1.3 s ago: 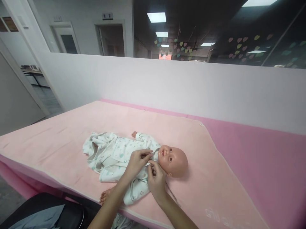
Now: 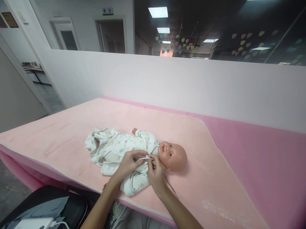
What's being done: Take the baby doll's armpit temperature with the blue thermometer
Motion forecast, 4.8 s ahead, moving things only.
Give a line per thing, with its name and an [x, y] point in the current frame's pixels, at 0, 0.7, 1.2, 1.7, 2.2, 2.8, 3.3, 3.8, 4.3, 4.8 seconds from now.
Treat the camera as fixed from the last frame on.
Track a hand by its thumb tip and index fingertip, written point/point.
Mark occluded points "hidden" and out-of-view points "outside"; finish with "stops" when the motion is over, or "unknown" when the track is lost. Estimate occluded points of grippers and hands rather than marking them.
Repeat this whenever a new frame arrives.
left hand: [146, 159]/[148, 154] [146, 157]/[146, 156] [145, 155]/[147, 152] [147, 157]/[148, 152] [144, 155]/[147, 149] [146, 160]/[148, 154] [135, 160]/[137, 151] [132, 158]/[134, 151] [135, 156]/[137, 155] [134, 155]/[135, 155]
right hand: [150, 159]/[148, 155] [151, 159]/[148, 158] [148, 160]/[148, 158] [148, 160]/[147, 159] [147, 161]/[147, 157] [149, 159]/[147, 156] [141, 160]/[133, 155] [138, 155]/[135, 156] [138, 154]/[135, 151] [138, 157]/[134, 153]

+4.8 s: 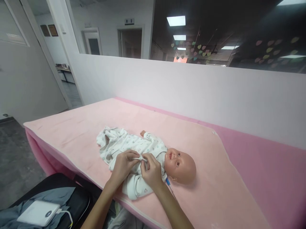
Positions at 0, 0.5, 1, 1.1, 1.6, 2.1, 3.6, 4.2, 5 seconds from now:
left hand: [140, 157]/[141, 157] [139, 155]/[144, 153] [139, 153]/[144, 153] [139, 154]/[144, 154] [142, 154]/[142, 160] [125, 156]/[131, 151] [128, 155]/[131, 150] [126, 156]/[131, 151] [129, 154]/[130, 153]
right hand: [144, 160]/[141, 155] [145, 158]/[143, 155] [146, 156]/[142, 155] [146, 156]/[142, 155] [143, 160]/[141, 155] [137, 159]/[132, 155] [135, 153]/[134, 155] [135, 153]/[134, 154] [136, 153]/[133, 150]

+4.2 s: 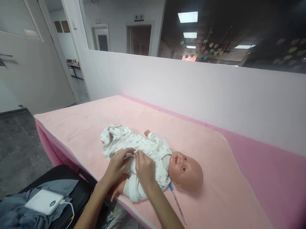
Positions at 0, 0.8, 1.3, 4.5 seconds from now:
clear thermometer with blue cap: [177, 202] [177, 202] [177, 202] [302, 160]
left hand: [130, 156]/[135, 151] [132, 155]/[134, 154] [133, 155]/[135, 154] [176, 212]/[181, 201]
right hand: [139, 154]/[138, 155] [139, 154]/[137, 150] [139, 155]/[137, 152] [302, 140]/[238, 163]

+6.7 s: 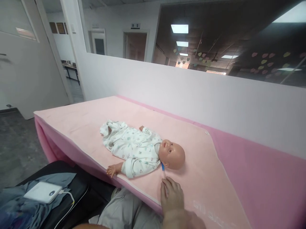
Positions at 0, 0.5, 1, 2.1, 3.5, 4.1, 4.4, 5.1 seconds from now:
right hand: [165, 183]/[162, 180] [164, 182]/[162, 180] [160, 169]/[157, 164] [151, 151]/[150, 147] [149, 151]/[148, 145] [150, 150]/[151, 146] [151, 152]/[150, 149] [150, 153]/[149, 151]

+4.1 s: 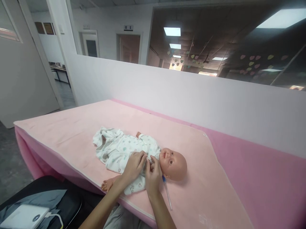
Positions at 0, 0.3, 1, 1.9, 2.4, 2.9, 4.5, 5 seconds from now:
left hand: [147, 154]/[147, 160] [142, 158]/[145, 157] [136, 156]/[136, 159] [136, 157]/[137, 157] [124, 156]/[129, 154] [127, 155]/[130, 152] [125, 146]/[127, 146] [153, 164]/[158, 154]
right hand: [148, 161]/[150, 155] [150, 163]/[149, 160] [149, 164]/[148, 162] [150, 164]/[148, 162] stops

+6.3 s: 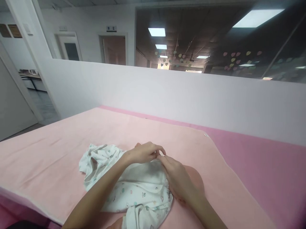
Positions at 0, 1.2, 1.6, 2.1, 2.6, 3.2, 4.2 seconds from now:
left hand: [159, 154]/[165, 156] [154, 153]/[149, 152] [153, 155]/[149, 151] stops
right hand: [167, 163]/[158, 163] [161, 182]/[163, 186] [181, 167]/[178, 165] [187, 167]/[183, 162] [194, 167]/[181, 164] [194, 167]/[187, 165] [196, 168]/[190, 160]

